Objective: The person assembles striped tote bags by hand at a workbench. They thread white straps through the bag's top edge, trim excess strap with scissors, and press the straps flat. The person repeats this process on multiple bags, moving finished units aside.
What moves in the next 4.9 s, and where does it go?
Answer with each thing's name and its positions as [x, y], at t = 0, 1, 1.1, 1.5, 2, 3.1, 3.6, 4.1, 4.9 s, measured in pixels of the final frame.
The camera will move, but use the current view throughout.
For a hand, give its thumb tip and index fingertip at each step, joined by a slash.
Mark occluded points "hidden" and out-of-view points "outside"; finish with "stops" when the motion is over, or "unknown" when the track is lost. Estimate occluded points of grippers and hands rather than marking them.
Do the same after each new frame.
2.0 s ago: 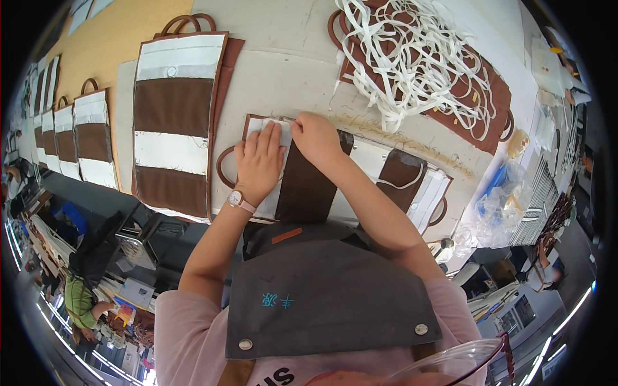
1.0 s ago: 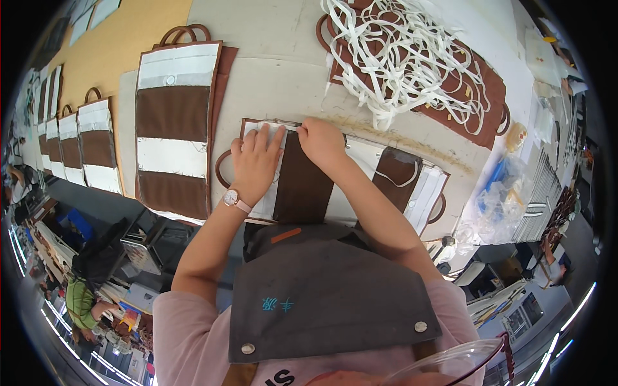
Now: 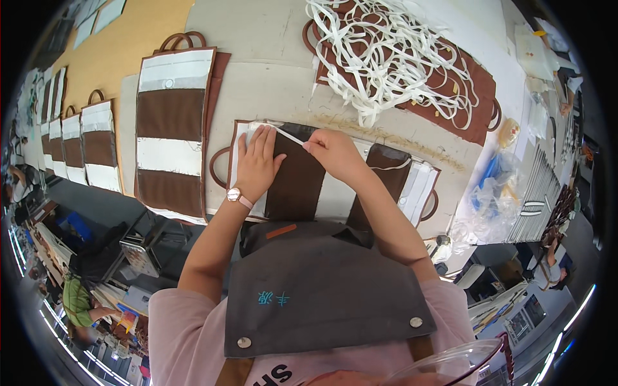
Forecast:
white strap strip: [299, 142] [313, 134] [315, 135] [320, 135] stops
left hand: [281, 154]/[273, 129] [285, 154]/[281, 128] [283, 154]/[279, 128] [283, 155]/[281, 129] [285, 157]/[280, 132] [286, 158]/[279, 128] [288, 160]/[281, 130] [288, 156]/[282, 128] [289, 157]/[294, 131]
right hand: [305, 145]/[313, 150] [319, 135]/[326, 138] [320, 137]/[328, 140] stops

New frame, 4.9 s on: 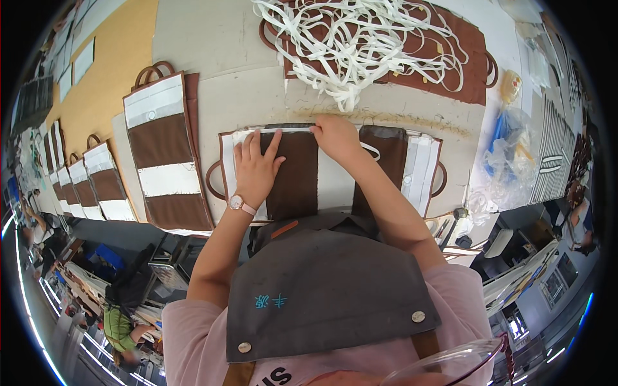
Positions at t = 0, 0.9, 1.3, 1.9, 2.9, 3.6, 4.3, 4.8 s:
white strap strip: [308, 129] [334, 131] [335, 131] [334, 130] stops
right hand: [312, 129]/[319, 130] [343, 134]/[350, 136] [345, 131]/[352, 131] [343, 131]/[350, 134] [345, 128]/[354, 132] [383, 129]/[387, 132] stops

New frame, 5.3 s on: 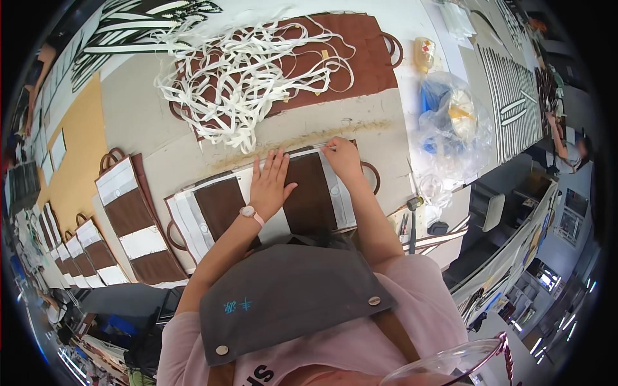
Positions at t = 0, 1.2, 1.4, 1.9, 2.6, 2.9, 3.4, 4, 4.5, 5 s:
right hand: [322, 148]/[328, 148] [326, 150]/[330, 149] [325, 149]/[330, 148] [323, 148]/[329, 148] [324, 148]/[330, 148] [336, 153]/[341, 149] [329, 166]/[333, 152] stops

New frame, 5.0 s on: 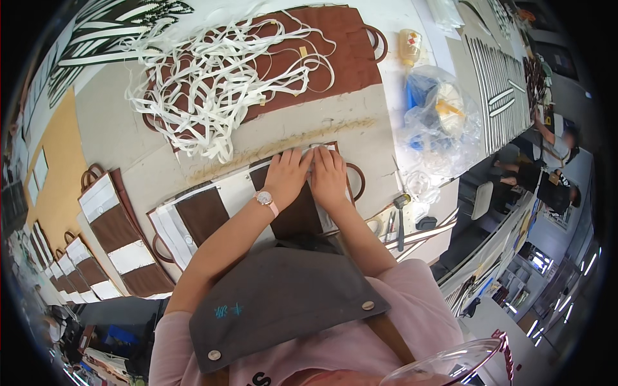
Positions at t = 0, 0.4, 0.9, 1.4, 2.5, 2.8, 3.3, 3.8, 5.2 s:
white strap strip: [232, 176] [232, 175] [237, 171] [220, 181] [214, 189] [214, 188] [215, 187] [216, 186] [231, 170]
left hand: [306, 176]/[310, 150] [304, 178]/[305, 154] [214, 211]/[195, 192] [195, 216]/[176, 203] [172, 198]/[158, 184] [171, 198]/[155, 183] [172, 197]/[156, 181] [172, 198]/[157, 183] [175, 187]/[170, 185]
right hand: [314, 169]/[317, 149] [311, 168]/[314, 148] [311, 162]/[312, 144] [231, 186]/[222, 178] [174, 196]/[164, 196] [175, 195]/[167, 195] [172, 190]/[169, 190] [170, 196]/[164, 196] [174, 188]/[170, 186]

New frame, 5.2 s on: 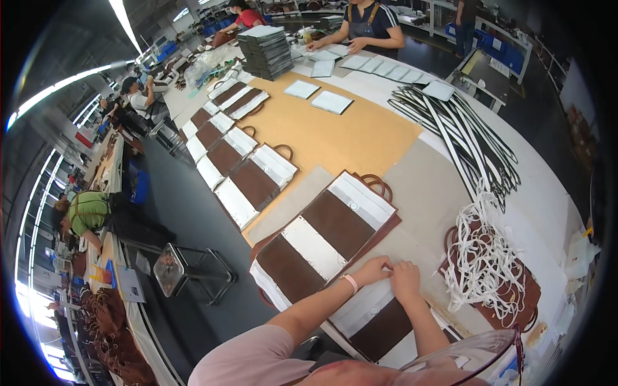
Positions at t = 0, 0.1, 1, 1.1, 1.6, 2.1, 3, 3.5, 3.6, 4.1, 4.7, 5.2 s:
white-handled awl: hidden hidden hidden hidden hidden hidden outside outside outside outside outside [453, 341]
left hand: [389, 274]/[388, 269] [390, 274]/[389, 270] [387, 275]/[386, 272] [386, 273]/[386, 270] [386, 267]/[386, 266] [382, 273]/[389, 271] [382, 263]/[382, 260] [380, 258]/[380, 255] [380, 257]/[380, 255] [380, 255]/[380, 253] [379, 256]/[379, 254] [386, 261]/[385, 258]
right hand: [394, 275]/[395, 271] [395, 278]/[398, 271] [378, 300]/[387, 280] [377, 299]/[385, 280] [377, 302]/[387, 283] [376, 302]/[386, 283] outside outside outside outside outside/[507, 383] [447, 342]/[451, 334]

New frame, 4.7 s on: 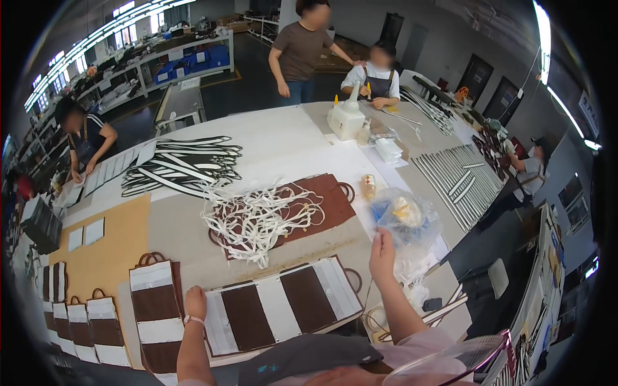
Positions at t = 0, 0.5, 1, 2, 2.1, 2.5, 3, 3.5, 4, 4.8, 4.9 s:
white-handled awl: [380, 234] [277, 278] [285, 296] [216, 296] [215, 296] [220, 285] [214, 296] [213, 293] [213, 295] stops
right hand: [376, 238]/[375, 231] [281, 282]/[277, 275] [288, 302]/[285, 299] [223, 300]/[227, 306] [222, 300]/[227, 305] [223, 291]/[227, 295] [220, 302]/[225, 303] [219, 298]/[224, 300] [220, 302]/[224, 303] stops

